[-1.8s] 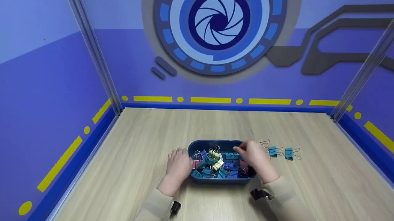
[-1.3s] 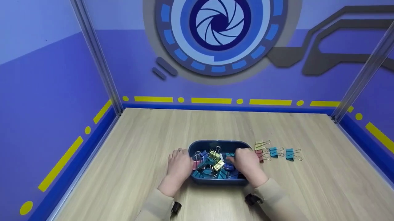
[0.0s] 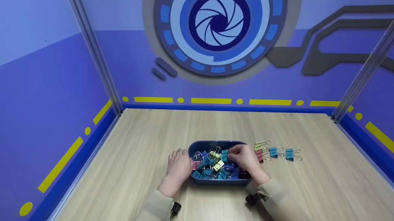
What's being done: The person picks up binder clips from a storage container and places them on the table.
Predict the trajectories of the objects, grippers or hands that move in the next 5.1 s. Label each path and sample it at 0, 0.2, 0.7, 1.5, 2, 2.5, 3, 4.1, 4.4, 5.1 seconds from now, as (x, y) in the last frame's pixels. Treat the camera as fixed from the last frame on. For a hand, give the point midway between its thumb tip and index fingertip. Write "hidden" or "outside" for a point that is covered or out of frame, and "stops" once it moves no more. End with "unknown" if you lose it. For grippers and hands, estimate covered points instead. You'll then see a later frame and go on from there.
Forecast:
teal binder clip: (225, 155) (225, 154) (226, 151) (226, 147) (236, 144) (261, 144) (278, 160) (276, 160) stops
right hand: (230, 156) (231, 155) (233, 151) (234, 147) (244, 143) (269, 144) (283, 158) (282, 159) (282, 158) (275, 145)

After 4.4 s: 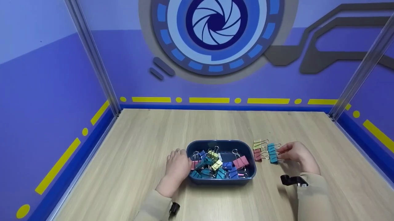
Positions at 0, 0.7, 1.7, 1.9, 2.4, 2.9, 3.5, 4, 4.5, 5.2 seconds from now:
pink binder clip: (241, 162) (241, 162) (241, 162) (240, 164) (239, 163) (234, 156) (243, 150) (265, 148) (289, 158) (291, 161)
right hand: (281, 157) (273, 144) (236, 160) (240, 158) (245, 159) (241, 154) (252, 150) (274, 148) (298, 158) (299, 161)

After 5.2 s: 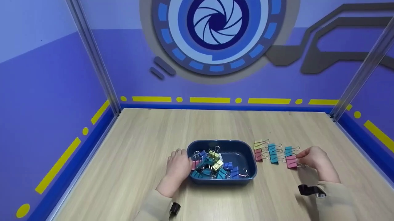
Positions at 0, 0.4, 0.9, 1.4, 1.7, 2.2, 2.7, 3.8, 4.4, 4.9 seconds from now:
large blue binder clip: (235, 173) (235, 173) (235, 173) (235, 173) (235, 173) (235, 173) (234, 173) (236, 172) (237, 167) (239, 161)
right hand: (300, 161) (299, 159) (298, 158) (297, 142) (274, 146) (246, 165) (240, 173) (243, 172) (245, 167) (247, 161)

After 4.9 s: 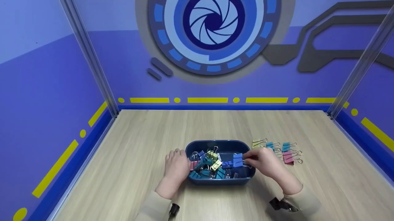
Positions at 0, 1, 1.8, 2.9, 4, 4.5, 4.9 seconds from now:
large blue binder clip: (238, 160) (259, 151) (259, 166) (258, 161) stops
right hand: (246, 161) (267, 152) (266, 166) (265, 157) (232, 167) (231, 169) (230, 165)

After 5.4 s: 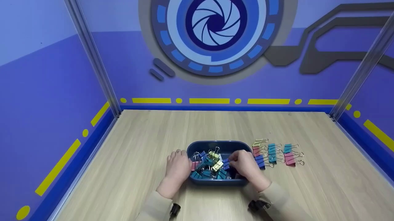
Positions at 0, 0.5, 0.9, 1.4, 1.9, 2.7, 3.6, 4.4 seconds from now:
small blue binder clip: (227, 164) (226, 161) (229, 157) (239, 151) (260, 149) (279, 168) (276, 164) (276, 164)
right hand: (231, 164) (232, 161) (236, 157) (246, 150) (266, 149) (287, 168) (283, 164) (273, 146)

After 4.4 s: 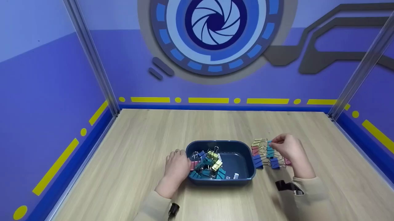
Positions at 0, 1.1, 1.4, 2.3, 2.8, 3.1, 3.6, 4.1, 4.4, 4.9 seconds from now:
yellow binder clip: (217, 165) (217, 165) (217, 165) (220, 163) (220, 164) (221, 163) (222, 158) (229, 152) (243, 145) (273, 146)
right hand: (272, 146) (222, 166) (224, 170) (228, 163) (225, 166) (227, 164) (229, 160) (237, 154) (250, 147) (279, 148)

